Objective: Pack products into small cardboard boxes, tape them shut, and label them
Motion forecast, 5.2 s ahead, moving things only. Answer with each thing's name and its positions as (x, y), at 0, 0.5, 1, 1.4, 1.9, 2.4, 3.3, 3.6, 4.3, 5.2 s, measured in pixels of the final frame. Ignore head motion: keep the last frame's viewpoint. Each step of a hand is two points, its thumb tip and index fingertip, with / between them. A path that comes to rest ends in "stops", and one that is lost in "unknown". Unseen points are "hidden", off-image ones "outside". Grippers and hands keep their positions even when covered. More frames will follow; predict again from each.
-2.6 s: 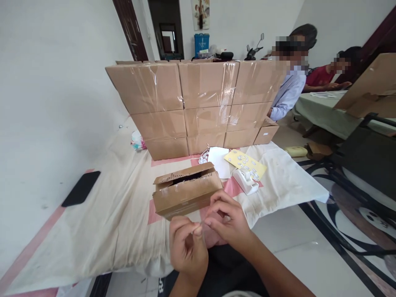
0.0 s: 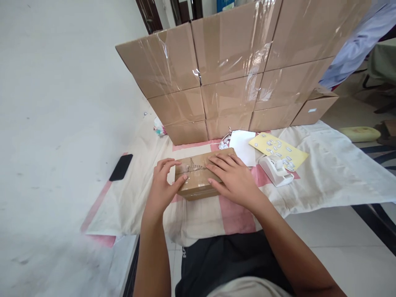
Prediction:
small blue-edged white label: hidden hidden hidden hidden hidden hidden hidden (271, 141) (274, 138) (263, 151)
yellow label sheet: (278, 151) (278, 151) (278, 151) (278, 151) (278, 151) (278, 151) (273, 143) (274, 141) (274, 131) (274, 131)
left hand: (185, 175)/(180, 165) (186, 163)/(182, 155) (247, 205)/(249, 203) (300, 192)/(307, 187) (291, 186)/(298, 181) (292, 185)/(297, 181) (293, 186)/(297, 182) (292, 186)/(297, 183) (292, 186)/(297, 183) (266, 155)/(260, 156)
right hand: (209, 178)/(205, 166) (208, 179)/(205, 168) (292, 145)/(288, 140) (287, 139)/(280, 139) (274, 151)/(265, 149) (265, 146)/(258, 144) (275, 143)/(270, 144) (275, 139)/(271, 143) (276, 137)/(274, 139) (267, 150)/(262, 145)

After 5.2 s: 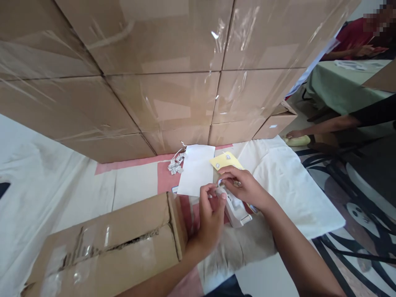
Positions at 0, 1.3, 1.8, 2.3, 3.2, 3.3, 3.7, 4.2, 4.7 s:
left hand: (222, 193)/(216, 189) (221, 192)/(219, 189) (221, 193)/(220, 190) (222, 192)/(220, 189) (220, 191)/(222, 184) (221, 190)/(222, 184) (219, 190)/(220, 186) stops
right hand: (224, 182)/(218, 174) (224, 189)/(221, 184) (224, 190)/(221, 182) (226, 190)/(222, 180) (224, 187)/(225, 191) (224, 187)/(224, 191) stops

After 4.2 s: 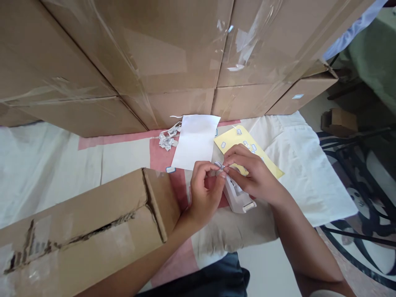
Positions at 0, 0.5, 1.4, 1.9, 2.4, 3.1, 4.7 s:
small blue-edged white label: (222, 168) (222, 169) (222, 170) (222, 167) (224, 167) (235, 155) hidden
left hand: (222, 173)/(220, 172) (223, 172)/(224, 171) (220, 170)/(225, 176) (217, 169)/(219, 176) stops
right hand: (227, 169)/(225, 173) (228, 170)/(224, 174) (228, 171)/(226, 177) (228, 170)/(226, 175) (232, 168)/(232, 172) (241, 156)/(244, 160) (221, 268)/(223, 282)

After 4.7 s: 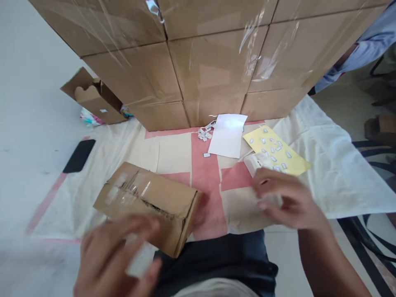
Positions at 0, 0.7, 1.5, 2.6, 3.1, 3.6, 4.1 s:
small cardboard box with torn seam: (148, 205) (157, 200) (164, 187) hidden hidden hidden hidden
small cardboard box with notched flaps: (96, 99) (96, 99) (96, 99) (96, 99) (96, 99) (96, 99) (87, 98)
left hand: (146, 233)/(151, 203) (139, 210)/(138, 182) (145, 208)/(143, 183) unknown
right hand: (254, 197)/(257, 201) (194, 213)/(196, 213) (189, 224)/(197, 193) unknown

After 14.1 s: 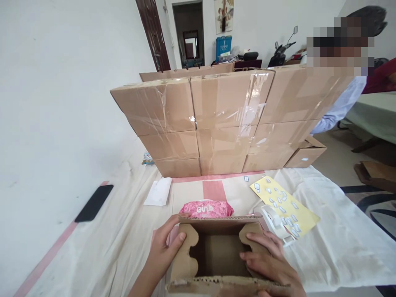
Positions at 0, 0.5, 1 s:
white paper sheet: (158, 191) (160, 188) (170, 190)
left hand: (183, 232)/(188, 217) (164, 194)/(156, 184) (175, 204)/(173, 193)
right hand: (257, 296)/(248, 268) (252, 284)/(243, 262) (254, 289)/(245, 263)

